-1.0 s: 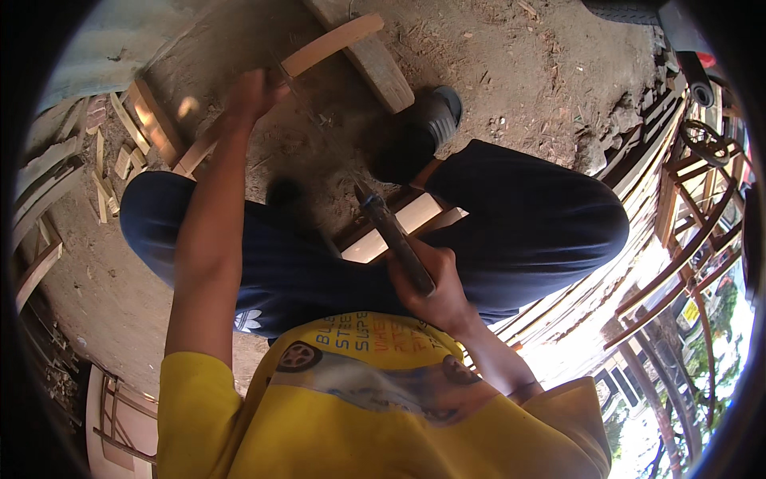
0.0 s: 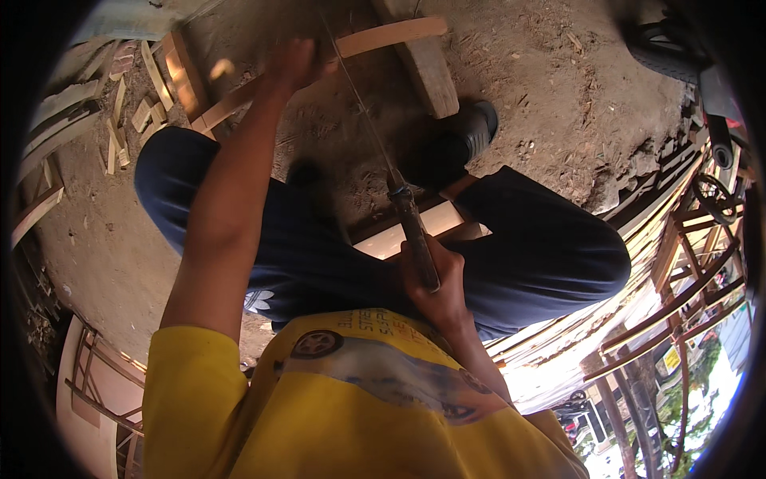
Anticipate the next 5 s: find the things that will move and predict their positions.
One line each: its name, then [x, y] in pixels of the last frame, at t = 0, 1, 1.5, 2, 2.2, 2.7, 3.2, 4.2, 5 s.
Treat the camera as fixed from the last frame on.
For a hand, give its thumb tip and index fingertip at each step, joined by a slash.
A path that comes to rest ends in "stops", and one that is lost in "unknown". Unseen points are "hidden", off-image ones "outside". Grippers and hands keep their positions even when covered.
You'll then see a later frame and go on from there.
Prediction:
hand saw with dark wooden handle: [399, 190] [472, 172] [426, 155] [432, 147] [435, 146] [423, 150] [444, 214] [456, 255] [460, 244]
curved wooden slat: [314, 57] [315, 61] [318, 64] [325, 59] [325, 58] [330, 54] [337, 56] [326, 56] [325, 49]
left hand: [328, 64]/[308, 52] [332, 71]/[322, 63] [339, 75]/[319, 43] [340, 68]/[334, 42] [345, 71]/[334, 46] [354, 60]/[333, 34] [355, 62]/[332, 44] [346, 60]/[326, 51] [344, 59]/[322, 47]
right hand: [403, 250]/[410, 260] [459, 229]/[462, 237] [429, 211]/[438, 223] [434, 201]/[444, 220] [435, 201]/[442, 216] [428, 201]/[435, 210] [448, 268]/[450, 265] [458, 311]/[458, 295] [455, 286]/[455, 289]

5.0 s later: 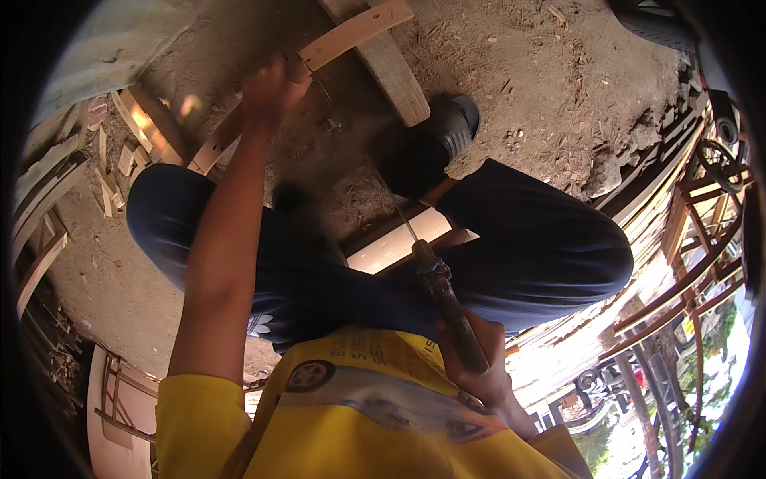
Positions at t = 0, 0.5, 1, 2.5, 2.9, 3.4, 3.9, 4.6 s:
hand saw with dark wooden handle: [432, 268] [438, 203] [385, 169] [384, 184] [406, 222] [397, 212] [355, 131] [363, 146]
right hand: [429, 312]/[430, 315] [446, 274]/[443, 269] [401, 234]/[400, 238] [398, 249]/[406, 260] [413, 277]/[423, 287] [411, 271]/[414, 277] [378, 209]/[383, 214] [386, 218]/[392, 221]

